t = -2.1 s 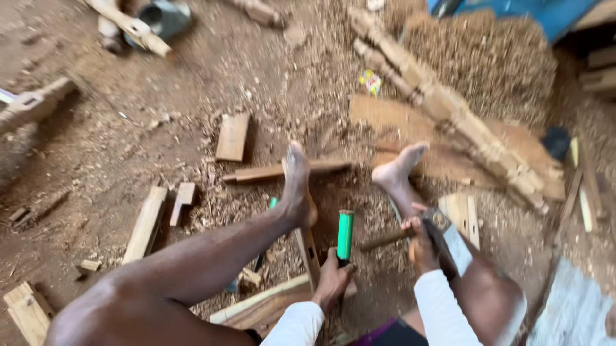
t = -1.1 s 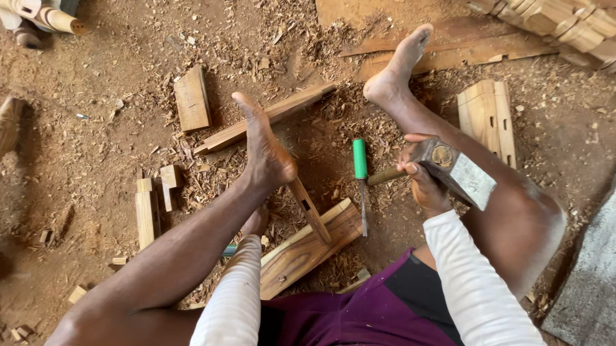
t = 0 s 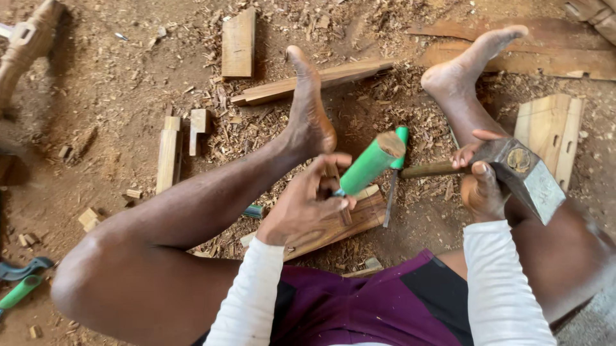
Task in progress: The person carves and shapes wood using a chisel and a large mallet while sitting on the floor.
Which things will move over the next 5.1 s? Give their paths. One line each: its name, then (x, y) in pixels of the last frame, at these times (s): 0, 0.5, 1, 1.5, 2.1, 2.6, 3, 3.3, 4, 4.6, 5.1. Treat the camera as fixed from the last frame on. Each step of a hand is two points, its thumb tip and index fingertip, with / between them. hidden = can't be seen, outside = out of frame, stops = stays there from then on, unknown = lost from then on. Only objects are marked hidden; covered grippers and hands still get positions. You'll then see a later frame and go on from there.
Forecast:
steel-headed hammer with wooden handle: (496, 170) (490, 170) (479, 173) (464, 178) (469, 193) (472, 207) (465, 199) (460, 201) (398, 181) (378, 174) (388, 191)
wide chisel with darker green handle: (358, 175) (345, 150) (357, 146) (333, 160) (354, 161) (352, 163) (351, 165) (351, 166) hidden hidden hidden
left hand: (350, 206)/(349, 172) (356, 159)/(355, 138) (361, 152)/(368, 120) (370, 157)/(351, 157) (386, 160)/(366, 162) (381, 162)/(361, 163) (377, 162)/(359, 164) (377, 162)/(361, 163) (363, 186)/(361, 154) (348, 177)/(342, 147) (349, 179)/(349, 157)
right hand: (477, 165)/(480, 139) (468, 166)/(475, 138) (449, 168)/(460, 139) (417, 171)/(434, 142) (420, 186)/(444, 148) (401, 203)/(438, 146) (386, 195)/(427, 123) (383, 190)/(425, 116) (329, 188)/(353, 119) (319, 186)/(333, 132) (320, 186)/(330, 126)

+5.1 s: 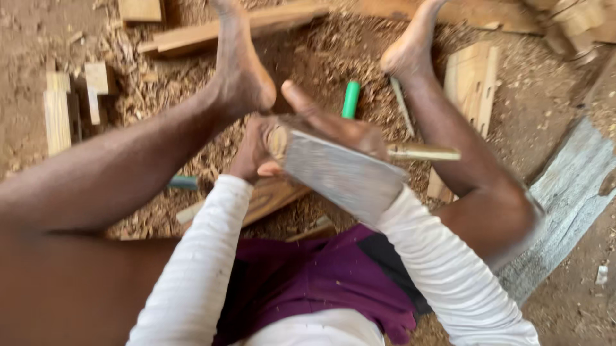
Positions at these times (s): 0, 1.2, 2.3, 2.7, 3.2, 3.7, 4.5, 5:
steel-headed hammer with wooden handle: (351, 163) (409, 167) (352, 162) (360, 171) (393, 165) (405, 171) (355, 165) (355, 180)
left hand: (300, 148)/(297, 122) (323, 124)/(306, 128) (303, 149)/(300, 127) (302, 167)/(297, 127) (327, 123)/(309, 126) (325, 123)/(310, 126) (312, 151)/(316, 117) (312, 152)/(312, 124)
right hand: (274, 165)/(278, 90) (333, 180)/(363, 97) (283, 170)/(293, 88) (283, 184)/(296, 115) (322, 176)/(350, 106) (325, 177)/(362, 85) (289, 168)/(310, 100) (291, 174)/(307, 105)

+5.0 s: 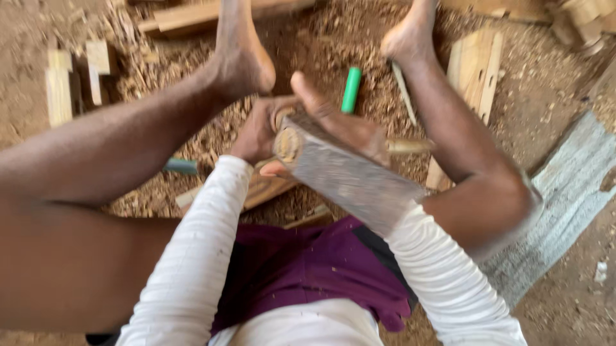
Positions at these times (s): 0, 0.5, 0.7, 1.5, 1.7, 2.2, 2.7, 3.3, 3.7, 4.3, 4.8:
steel-headed hammer with wooden handle: (346, 168) (370, 155) (382, 157) (336, 133) (341, 139) (435, 147) (462, 150) (472, 148) (484, 145) (451, 148) (446, 146)
long chisel with bright green handle: (350, 94) (350, 94) (350, 94) (350, 94) (350, 94) (350, 94) (350, 94) (376, 90) (348, 101) (320, 103) (307, 98)
wide chisel with darker green handle: (284, 119) (291, 127) (299, 138) (282, 141) (278, 142) (269, 143) (280, 205) (281, 211) stops
left hand: (307, 145)/(307, 118) (315, 136)/(309, 129) (317, 151)/(313, 127) (277, 117)/(273, 92) (301, 144)/(299, 109) (294, 151)/(285, 150) (319, 194)/(317, 196) (336, 124)/(329, 115) (321, 112)/(311, 97) (315, 107)/(298, 109) (309, 101)/(297, 107)
right hand: (284, 163)/(299, 95) (303, 163)/(325, 86) (308, 162)/(332, 83) (281, 150)/(288, 77) (290, 151)/(301, 83) (397, 138)/(411, 106) (438, 144)/(445, 109) (450, 135)/(449, 110) (461, 129)/(467, 103) (420, 140)/(430, 107) (413, 139)/(422, 106)

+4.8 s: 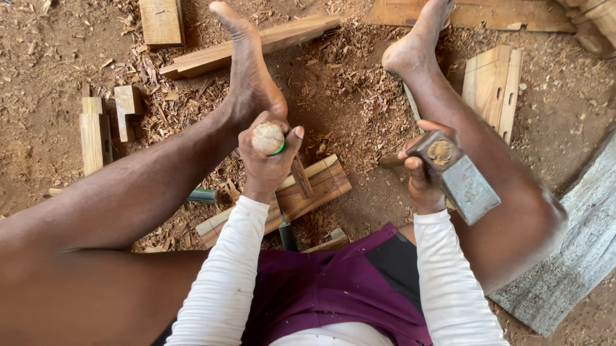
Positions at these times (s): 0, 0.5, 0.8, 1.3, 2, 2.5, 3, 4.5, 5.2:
steel-headed hammer with wooden handle: (448, 168) (328, 157) (324, 162) (352, 184) (407, 145) (423, 162) (425, 162) (414, 164) (351, 162)
long chisel with bright green handle: (270, 143) hidden hidden hidden (310, 222) (348, 247) (312, 183) (294, 229) hidden
left hand: (302, 127)/(290, 133) (290, 151)/(294, 145) (288, 153)/(296, 142) (294, 175)/(277, 139) (339, 198)/(325, 200) (341, 226)/(341, 216) (292, 166)/(289, 153) (332, 229)/(339, 208) (304, 168)/(316, 141)
right hand: (409, 162)/(422, 124) (322, 169)/(316, 148) (306, 171)/(305, 162) (297, 198)/(297, 149) (357, 152)/(371, 102) (378, 169)/(385, 114) (382, 166)/(388, 118) (376, 176)/(382, 121) (287, 184)/(293, 112)

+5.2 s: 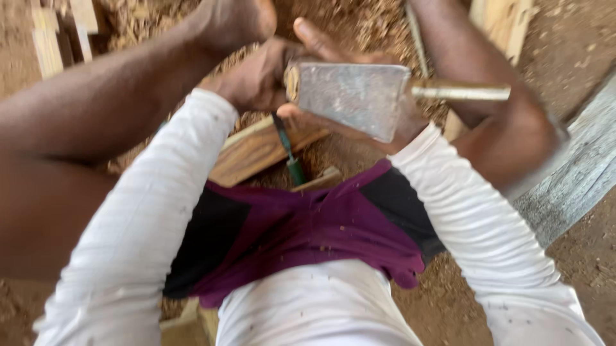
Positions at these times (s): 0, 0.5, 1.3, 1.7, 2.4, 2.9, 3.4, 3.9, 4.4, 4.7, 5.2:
steel-headed hammer with wooden handle: (371, 96) (372, 117) (390, 80) (396, 65) stops
long chisel with bright green handle: hidden hidden (288, 64) (270, 9) outside outside (295, 45) (256, 14) (289, 8) outside (318, 75)
left hand: (312, 104)/(328, 73) (316, 115)/(326, 73) (325, 48)/(306, 51) outside (294, 8)/outside (318, 27)/outside (318, 65)/(316, 46) (298, 36)/(292, 21) (313, 29)/(290, 4) (326, 34)/outside (316, 88)/(306, 61)
right hand: (295, 119)/(308, 26) (292, 122)/(314, 30) (354, 91)/(373, 86) outside outside (246, 15)/outside (255, 53)/(296, 13) (223, 11)/outside outside outside (284, 82)/(291, 63)

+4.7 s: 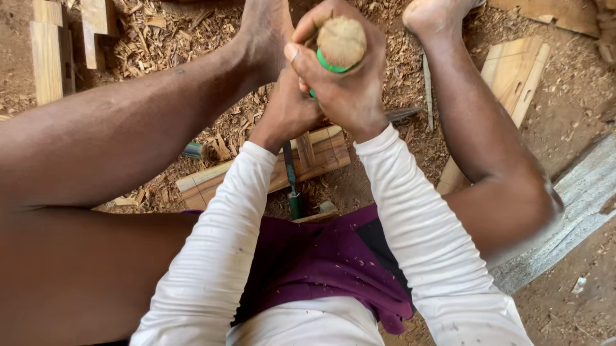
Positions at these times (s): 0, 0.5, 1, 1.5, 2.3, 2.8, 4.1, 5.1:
long chisel with bright green handle: (332, 62) (332, 128) (323, 208) (286, 56) (326, 81) (332, 121) hidden (239, 23)
left hand: (344, 90)/(334, 54) (325, 136)/(319, 109) (321, 170)/(317, 162) (306, 83)/(304, 60) (320, 106)/(327, 83) (332, 128)/(330, 96) (269, 245)/(226, 249) (194, 54)/outside
right hand: (286, 41)/(298, 35) (301, 137)/(310, 119) (304, 213)/(306, 200) (258, 58)/(263, 49) (289, 69)/(297, 67) (302, 121)/(305, 113) (342, 181)/(352, 164) (338, 141)/(331, 133)

